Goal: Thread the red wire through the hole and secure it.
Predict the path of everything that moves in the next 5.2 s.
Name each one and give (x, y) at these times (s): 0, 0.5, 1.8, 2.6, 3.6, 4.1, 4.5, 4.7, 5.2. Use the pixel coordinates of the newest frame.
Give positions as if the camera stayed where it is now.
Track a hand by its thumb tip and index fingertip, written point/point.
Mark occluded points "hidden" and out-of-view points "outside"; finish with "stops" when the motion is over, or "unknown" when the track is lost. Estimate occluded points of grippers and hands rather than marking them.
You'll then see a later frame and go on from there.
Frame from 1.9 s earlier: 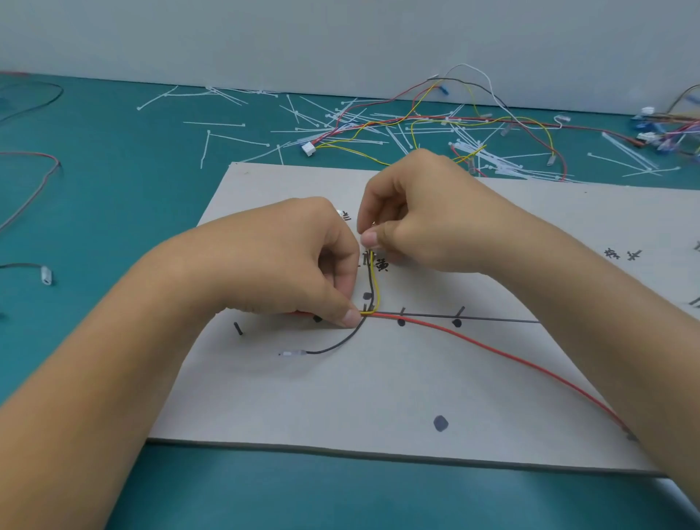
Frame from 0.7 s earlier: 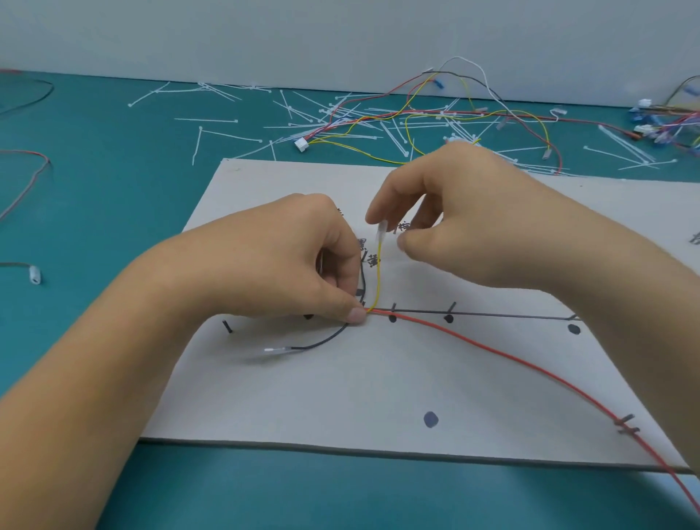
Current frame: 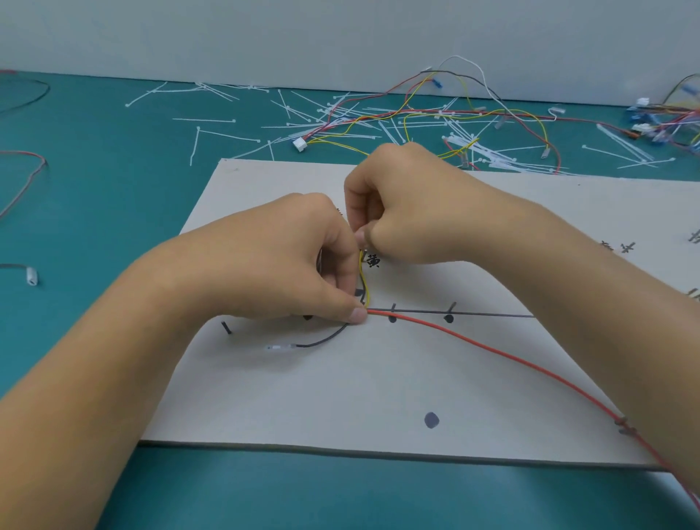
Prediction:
cardboard wiring board: (509, 314) (509, 314) (509, 314) (509, 314) (509, 314) (509, 314) (509, 314) (507, 313) (384, 304)
long red wire with blue terminal: (477, 344) (475, 344) (476, 345) (490, 322) (494, 314) (489, 314) (491, 314) (491, 312) (370, 303)
short yellow wire: (367, 304) (369, 304) (212, 287) stops
left hand: (367, 314)/(346, 303) (372, 317)/(352, 302) (350, 247)/(336, 261) (330, 292)/(346, 268) (441, 318)/(430, 299) (449, 300)/(450, 307) (460, 302)/(447, 309) (453, 301)/(442, 310) (326, 294)/(316, 307)
right hand: (369, 226)/(359, 231) (381, 243)/(368, 246) (458, 343)/(439, 303) (519, 327)/(504, 313) (515, 307)/(544, 304) (547, 321)/(551, 280) (562, 328)/(578, 324) (556, 327)/(585, 333) (417, 303)/(439, 310)

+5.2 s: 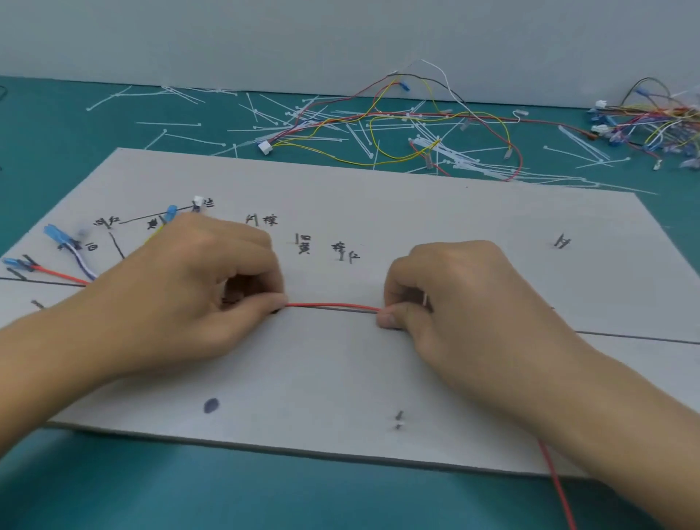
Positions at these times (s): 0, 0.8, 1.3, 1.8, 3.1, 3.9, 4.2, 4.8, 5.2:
cardboard wiring board: (334, 306) (453, 316) stops
long red wire with blue terminal: (319, 305) (298, 311) (286, 311) (283, 317) (233, 294) (232, 295) (240, 299) (259, 294) (405, 306)
left hand: (280, 297)/(269, 311) (328, 312)/(337, 316) (411, 314)/(444, 301) (492, 307)/(489, 315) (422, 293)/(427, 300) (415, 290)/(413, 281) (284, 299)/(296, 272) (321, 300)/(326, 302) (478, 318)/(486, 289)
right hand: (371, 304)/(391, 311) (517, 329)/(510, 332) (501, 322)/(542, 310) (505, 307)/(558, 293) (483, 203)/(495, 204) (471, 245)/(453, 241) (451, 273)/(429, 270) (466, 278)/(468, 285) (613, 302)/(592, 272)

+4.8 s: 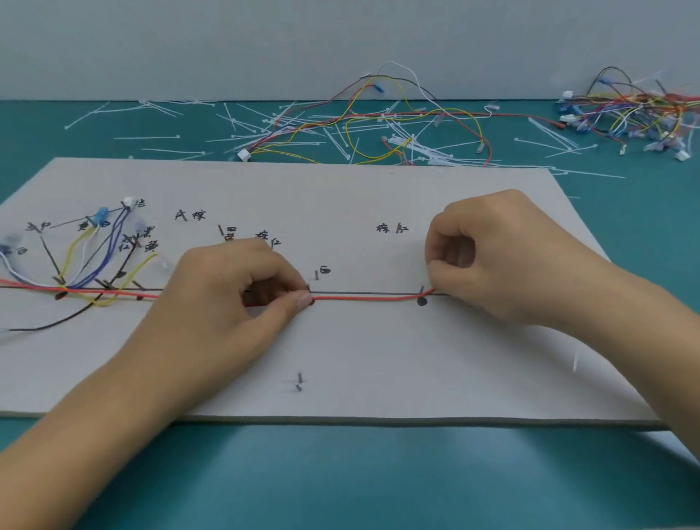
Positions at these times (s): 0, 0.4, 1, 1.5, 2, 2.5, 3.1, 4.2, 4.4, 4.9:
long red wire with blue terminal: (241, 297) (387, 299) (377, 295) (399, 300) (423, 314) (425, 315) stops
short yellow wire: (104, 304) (104, 304) (263, 298) (288, 294) (303, 293) (305, 296) (303, 298) (301, 310) (299, 308) (291, 310)
short black wire with clear terminals: (81, 310) (81, 310) (81, 310) (81, 310) (81, 310) (81, 310) hidden (276, 327) stops
left hand: (301, 298)/(305, 300) (447, 304)/(454, 277) (260, 304)/(258, 280) (289, 305)/(275, 305) (301, 303)/(309, 286) (303, 302)/(311, 289) (302, 309)/(295, 285) (236, 372)/(237, 343) (224, 344)/(223, 311) (207, 202)/(207, 192)
right hand: (438, 268)/(441, 274) (578, 281)/(556, 254) (339, 282)/(336, 283) (370, 292)/(378, 300) (337, 250)/(329, 251) (328, 259)/(318, 254) (309, 221)/(294, 232) (315, 237)/(303, 244) (320, 240)/(300, 243) (332, 229)/(300, 229)

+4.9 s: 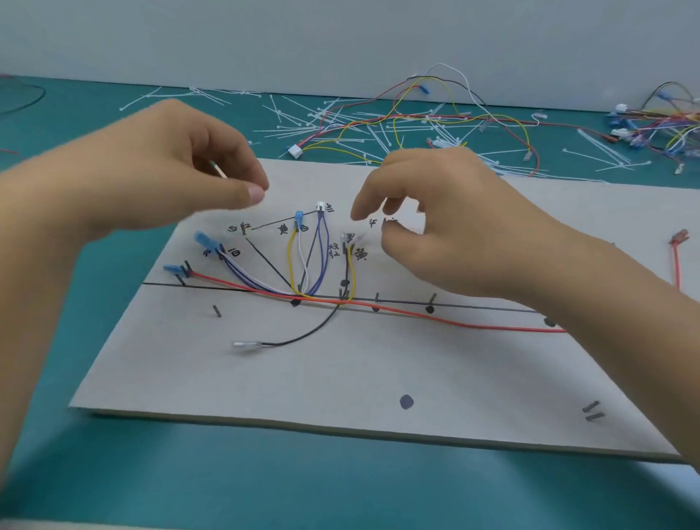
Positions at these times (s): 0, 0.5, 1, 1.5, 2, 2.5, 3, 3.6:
cardboard wiring board: (486, 307) (477, 305) (477, 305) (480, 306) (503, 311) (519, 313) stops
long red wire with blue terminal: (468, 326) (468, 326) (468, 326) (463, 320) (484, 324) (500, 327) stops
left hand: (265, 189)/(265, 179) (216, 181)/(219, 174) (217, 183)/(220, 182) (213, 189)/(211, 188) (223, 193)/(216, 191) (235, 193)/(230, 191) (238, 175)/(230, 162) (288, 215)/(299, 212)
right hand: (388, 226)/(356, 223) (338, 290)/(348, 257) (388, 251)/(374, 249) (372, 284)/(376, 293) (402, 291)/(405, 305) (380, 283)/(374, 243) (386, 273)/(372, 234) (376, 300)/(391, 297)

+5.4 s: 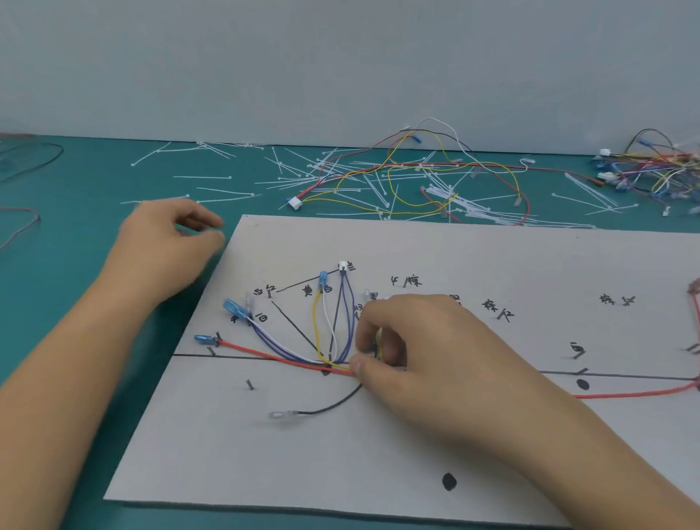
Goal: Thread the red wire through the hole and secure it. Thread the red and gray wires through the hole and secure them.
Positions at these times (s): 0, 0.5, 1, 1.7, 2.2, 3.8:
red and gray wire with blue connector: (36, 215) (58, 218) (90, 221) (364, 285) (301, 242) (423, 297)
right hand: (353, 351)/(367, 346) (356, 352)/(366, 348) (350, 332)/(358, 307) (469, 195)/(446, 212) (585, 213)/(563, 189) (502, 287)/(460, 255)

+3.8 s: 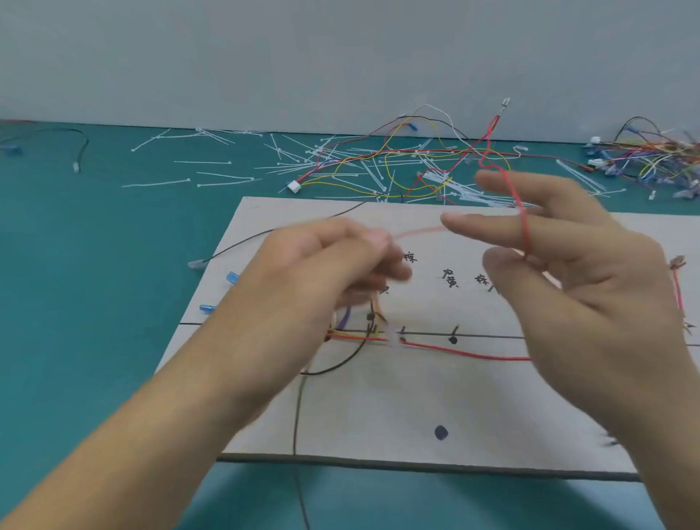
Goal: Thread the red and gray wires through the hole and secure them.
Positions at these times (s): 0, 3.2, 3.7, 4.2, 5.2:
red and gray wire with blue connector: (416, 232) hidden hidden hidden (227, 396)
left hand: (378, 242)/(399, 272) (426, 521)/(380, 415) unknown
right hand: (490, 250)/(452, 215) (413, 328)/(405, 331) unknown

